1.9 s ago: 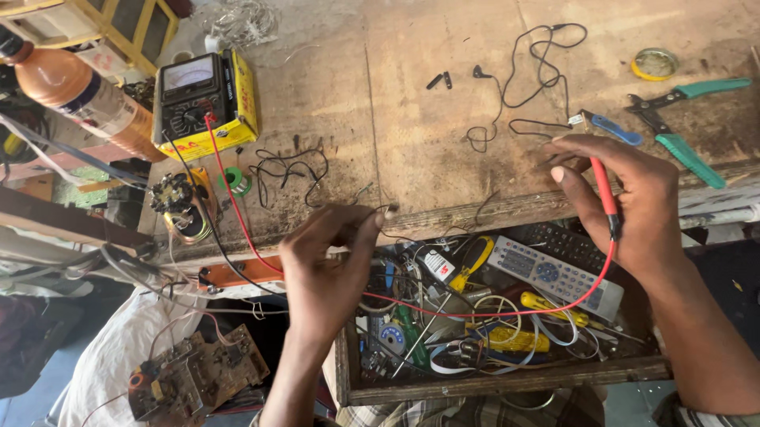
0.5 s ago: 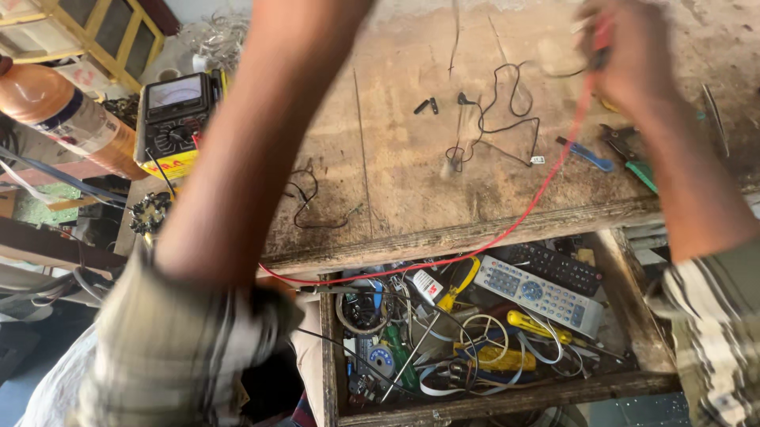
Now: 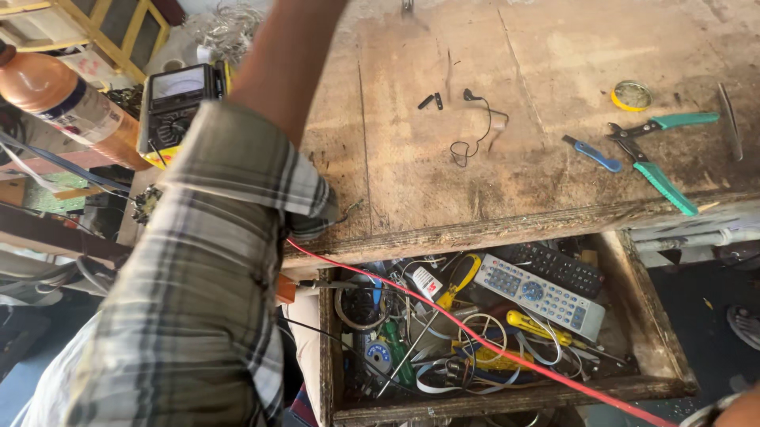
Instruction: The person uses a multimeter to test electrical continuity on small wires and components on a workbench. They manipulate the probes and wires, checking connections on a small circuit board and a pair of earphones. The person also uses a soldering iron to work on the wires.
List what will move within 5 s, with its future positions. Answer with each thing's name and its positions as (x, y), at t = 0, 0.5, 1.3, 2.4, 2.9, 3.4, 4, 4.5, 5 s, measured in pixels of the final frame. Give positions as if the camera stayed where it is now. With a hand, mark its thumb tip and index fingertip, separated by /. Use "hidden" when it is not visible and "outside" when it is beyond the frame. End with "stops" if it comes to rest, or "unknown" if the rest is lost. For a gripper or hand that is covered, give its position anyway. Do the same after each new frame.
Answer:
red multimeter probe: (596, 170) (573, 364) (495, 358) outside (548, 396) outside (470, 380) (458, 369) (457, 365)
black wired earphones: (477, 130) (466, 140) (388, 183) (389, 157) (398, 150) stops
metal soldering iron: hidden hidden outside (346, 364) (388, 390) (379, 386) (393, 326) (383, 333) (386, 336)
black multimeter lead: (315, 330) (315, 330) (315, 330) (315, 330) (315, 330) (206, 299) (212, 286) stops
left hand: outside (387, 66)/(375, 33) outside (310, 307)/(304, 291) (347, 339)/(343, 326) (372, 327)/(369, 313) (356, 314)/(370, 294) (358, 318)/(375, 299) (363, 320)/(381, 302)
right hand: (695, 242)/(687, 209) (519, 360)/(509, 341) (436, 328)/(430, 307) (456, 421)/(445, 397) (518, 416)/(485, 408) (402, 408)/(405, 379) (413, 364)/(418, 340) (404, 351)/(403, 328) (405, 352)/(404, 330)

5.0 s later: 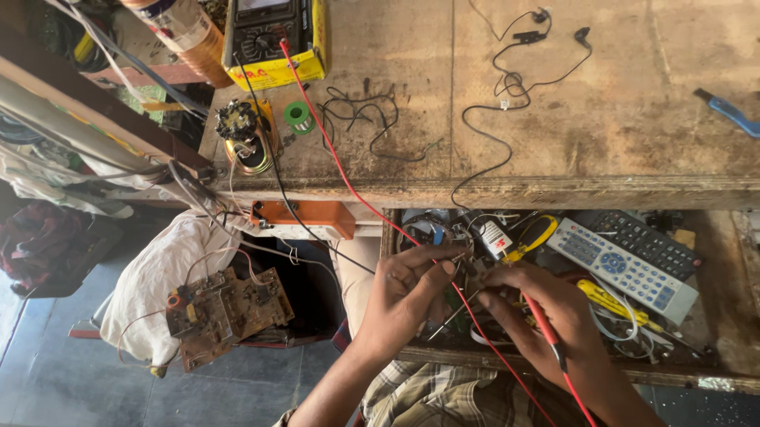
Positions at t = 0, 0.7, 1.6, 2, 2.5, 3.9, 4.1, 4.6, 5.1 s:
red multimeter probe: (543, 324) (644, 168) (656, 98) (625, 322) (594, 304) (571, 242) (570, 241) (582, 226) (570, 209)
black wired earphones: (512, 85) (520, 87) (529, 64) (522, 82) (518, 99) (513, 108) (515, 114) (506, 124) (506, 123)
metal soldering iron: (468, 285) hidden (466, 314) (492, 298) (479, 301) (478, 303) (495, 296) (498, 287) (500, 289)
black multimeter lead: (294, 216) (297, 205) (303, 193) (290, 202) (289, 205) (285, 204) stops
left hand: (449, 265)/(464, 252) (437, 279)/(437, 266) (450, 287)/(461, 273) (476, 235)/(491, 232) (480, 249)/(486, 249) (482, 261)/(488, 258) (496, 247)/(502, 236) (490, 229)/(498, 222) (481, 228)/(499, 225)
right hand: (484, 304)/(486, 282) (572, 146)/(573, 127) (585, 85)/(596, 80) (545, 286)/(553, 264) (523, 287)/(523, 264) (515, 212)/(533, 198) (511, 221)/(527, 202) (520, 202)/(524, 185) (507, 195)/(520, 189)

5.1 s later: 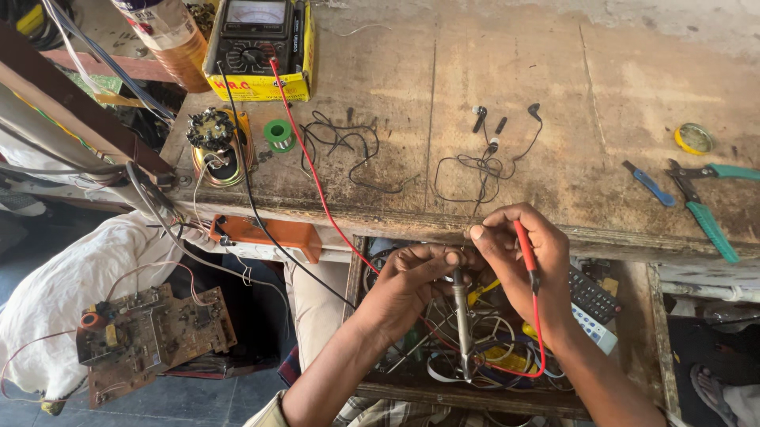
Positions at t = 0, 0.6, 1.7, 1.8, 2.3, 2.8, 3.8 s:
red multimeter probe: (526, 249) (527, 240) (525, 250) (514, 254) (500, 244) (502, 246) (488, 249)
metal soldering iron: (462, 318) (459, 317) (449, 310) (449, 308) (444, 301) stops
left hand: (449, 259)/(463, 258) (449, 258)/(459, 262) (439, 252)/(448, 250) (438, 252)/(451, 248) (428, 246)/(441, 244) (423, 244)/(435, 245) (423, 245)/(433, 245)
right hand: (475, 231)/(485, 227) (474, 229)/(491, 227) (474, 228)/(486, 214) (468, 230)/(473, 212) (456, 226)/(458, 213) (462, 230)/(457, 210) (444, 232)/(448, 216)

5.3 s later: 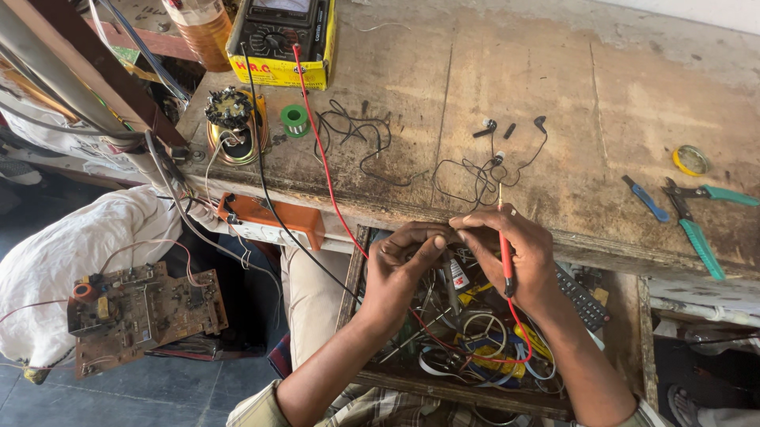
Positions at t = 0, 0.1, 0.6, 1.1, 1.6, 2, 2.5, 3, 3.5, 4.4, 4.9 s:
red multimeter probe: (506, 257) (507, 257) (510, 236) (515, 232) (532, 257) (515, 257) (511, 250) (512, 249) (512, 258) (502, 264) (499, 260)
right hand: (461, 237)/(466, 221) (462, 238)/(468, 218) (458, 225)/(472, 199) (465, 219)/(479, 195) (506, 244)/(505, 214) (482, 246)/(479, 230) (475, 242)/(474, 230) (479, 239)/(477, 227) (474, 246)/(472, 233) (467, 248)/(464, 233) (465, 247)/(462, 235)

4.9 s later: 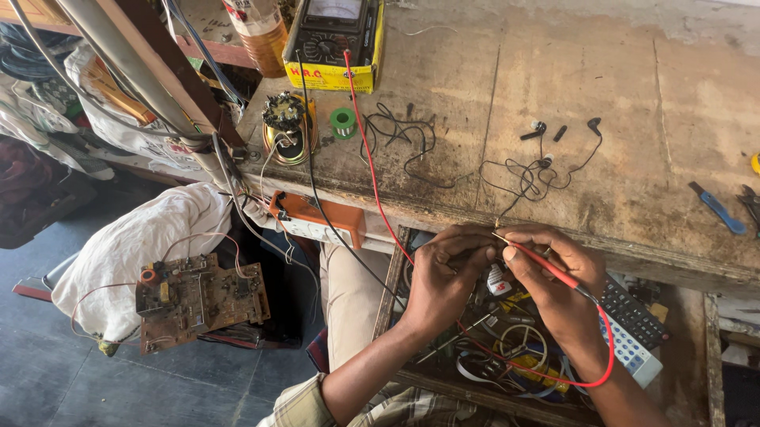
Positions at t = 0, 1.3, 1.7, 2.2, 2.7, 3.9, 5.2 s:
red multimeter probe: (547, 266) (528, 292) (532, 293) (534, 295) (555, 281) (553, 262) (553, 263)
right hand: (511, 250)/(508, 238) (479, 285)/(501, 252) (489, 278)/(505, 254) (492, 276)/(507, 253) (528, 261)/(531, 241) (516, 246)/(518, 236) (519, 251)/(521, 238)

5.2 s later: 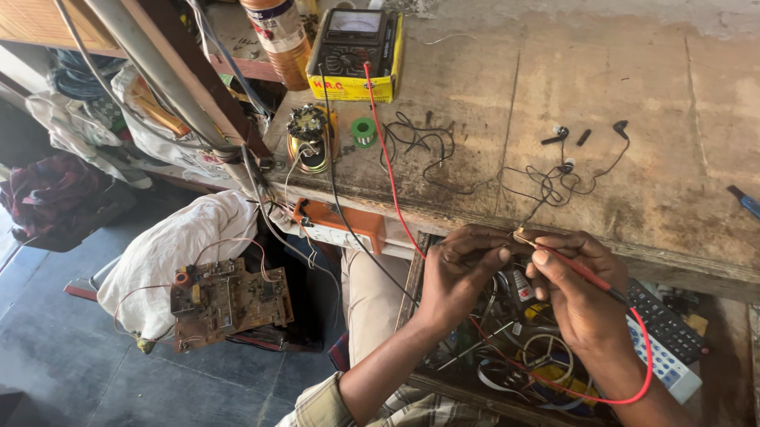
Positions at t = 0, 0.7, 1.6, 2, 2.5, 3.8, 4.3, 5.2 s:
red multimeter probe: (578, 269) (579, 272) (562, 271) (560, 274) (552, 276) (577, 274) stops
right hand: (542, 256)/(544, 244) (544, 257)/(547, 243) (526, 256)/(529, 238) (528, 259)/(531, 240) (524, 261)/(526, 243) (541, 256)/(542, 245) (543, 249)/(548, 236) (545, 249)/(548, 239)

